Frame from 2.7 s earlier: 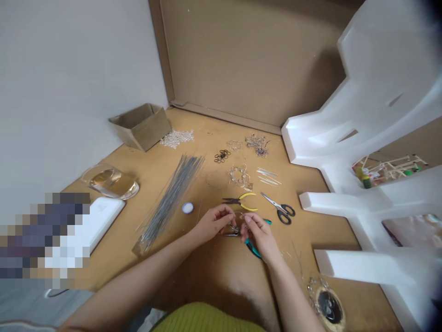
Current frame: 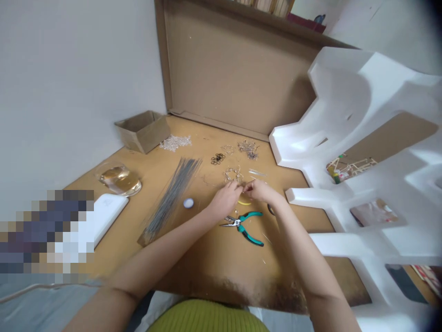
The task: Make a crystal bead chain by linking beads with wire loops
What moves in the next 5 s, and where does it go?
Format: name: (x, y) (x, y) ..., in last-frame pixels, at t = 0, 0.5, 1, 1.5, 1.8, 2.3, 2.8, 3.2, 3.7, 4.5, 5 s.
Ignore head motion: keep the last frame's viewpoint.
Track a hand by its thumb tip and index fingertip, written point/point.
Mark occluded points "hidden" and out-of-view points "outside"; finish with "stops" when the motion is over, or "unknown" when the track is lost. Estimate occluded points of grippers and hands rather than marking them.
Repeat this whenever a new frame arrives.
teal-handled needle-nose pliers: (241, 224) (241, 224) (241, 224) (241, 224) (241, 224) (241, 224) (241, 224) (241, 224) (243, 224) (288, 199) (284, 194)
left hand: (237, 195)/(242, 193) (245, 185)/(245, 188) (249, 190)/(246, 188) (252, 189)/(247, 189) (250, 183)/(246, 184) (251, 183)/(247, 184) (248, 181)/(244, 182) stops
right hand: (248, 194)/(245, 196) (247, 189)/(247, 189) (249, 191)/(249, 190) (251, 193)/(251, 193) (250, 188)/(252, 187) (248, 185)/(252, 177) (247, 197)/(245, 187) (248, 242)/(244, 213) (250, 237)/(244, 220) (293, 204)/(290, 188) (292, 193)/(287, 184)

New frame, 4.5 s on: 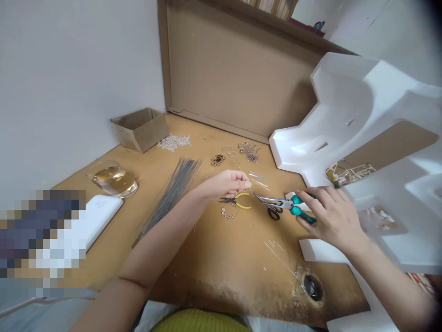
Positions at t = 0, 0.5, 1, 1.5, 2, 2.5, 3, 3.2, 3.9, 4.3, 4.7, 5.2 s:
right hand: (298, 210)/(295, 194) (297, 200)/(292, 190) (301, 198)/(292, 190) (303, 198)/(293, 191) (306, 204)/(297, 197) (307, 204)/(297, 191) (307, 200)/(293, 189) (308, 200)/(293, 190) (304, 199)/(289, 190) (307, 200)/(291, 191) stops

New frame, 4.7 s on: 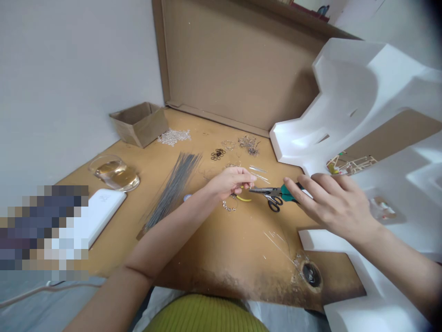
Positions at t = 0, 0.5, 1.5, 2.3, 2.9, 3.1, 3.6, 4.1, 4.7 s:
teal-handled needle-nose pliers: (286, 192) (286, 192) (298, 199) (247, 231) stops
left hand: (256, 179)/(251, 182) (258, 180)/(251, 183) (264, 185)/(260, 189) (258, 181)/(250, 181) (257, 188)/(251, 188) (257, 193)/(252, 193) (258, 195)/(253, 195) (228, 193)/(224, 197) (232, 202)/(229, 204)
right hand: (303, 190)/(288, 182) (306, 191)/(288, 182) (308, 206)/(294, 193) (246, 238)/(247, 222) (254, 226)/(252, 212) (271, 202)/(266, 200) (260, 196)/(261, 196) (256, 192)/(255, 192) (253, 197)/(252, 198)

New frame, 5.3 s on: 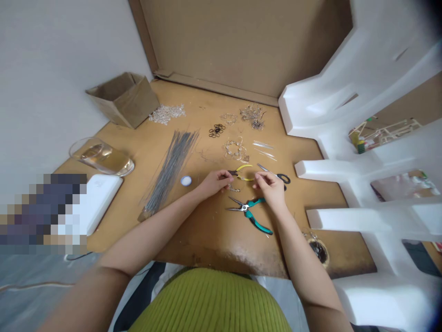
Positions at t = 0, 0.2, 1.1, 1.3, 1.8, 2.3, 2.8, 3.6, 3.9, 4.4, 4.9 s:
crystal bead chain: (233, 188) (234, 186) (245, 186) (249, 186) (249, 183) (236, 185) (243, 194) (246, 187) (244, 197) (247, 186) (242, 191)
left hand: (235, 180)/(231, 182) (236, 181)/(231, 182) (237, 182)/(235, 183) (236, 180)/(235, 180) (238, 185)/(234, 181) (230, 175)/(232, 177) (239, 189)/(237, 189) (240, 192)/(240, 192) (240, 190)/(241, 187) (235, 182)/(234, 183) (239, 184)/(237, 183)
right hand: (255, 175)/(254, 176) (256, 175)/(255, 176) (253, 179)/(250, 182) (258, 178)/(255, 181) (260, 180)/(257, 183) (262, 177)/(260, 181) (250, 184)/(244, 183) (251, 182)/(248, 184) (243, 190)/(241, 193) (259, 174)/(250, 174) (244, 187)/(241, 189)

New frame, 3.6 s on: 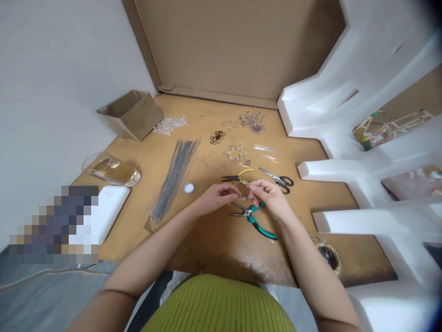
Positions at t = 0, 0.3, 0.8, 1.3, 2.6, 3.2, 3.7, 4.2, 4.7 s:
crystal bead chain: (244, 192) (242, 202) (244, 191) (239, 195) (238, 207) (243, 198) (250, 183) (236, 175) (229, 175)
left hand: (240, 197)/(241, 197) (240, 195)/(242, 191) (235, 187)/(234, 188) (238, 189)/(237, 188) (240, 194)/(238, 196) (248, 192)/(246, 192) (263, 167)/(256, 168) (248, 159)/(244, 163) (244, 157)/(242, 161)
right hand: (250, 186)/(248, 188) (243, 195)/(242, 197) (258, 178)/(250, 179) (244, 192)/(242, 193) (248, 197)/(242, 199) (246, 190)/(248, 196) (271, 169)/(265, 164) (259, 202)/(257, 187) (262, 228)/(256, 203)

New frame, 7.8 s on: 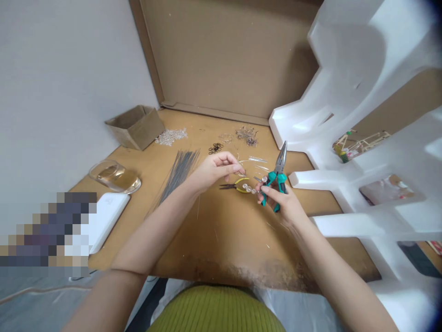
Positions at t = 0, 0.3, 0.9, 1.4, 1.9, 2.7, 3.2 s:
teal-handled needle-nose pliers: (278, 176) (283, 175) (263, 184) (267, 178) (264, 180) (285, 200) (285, 204)
crystal bead chain: (251, 188) (252, 186) (246, 201) (245, 201) (242, 200) (237, 203) (240, 205)
left hand: (242, 167)/(238, 169) (237, 171)/(233, 172) (252, 184)/(251, 185) (248, 183)/(252, 187) (248, 180)/(247, 186) (247, 179)/(241, 186) (249, 183)/(243, 190)
right hand: (263, 188)/(264, 182) (269, 183)/(269, 178) (251, 195)/(255, 192) (253, 193)/(256, 186) (252, 195)/(254, 186) (290, 209)/(282, 194) (292, 212)/(281, 199)

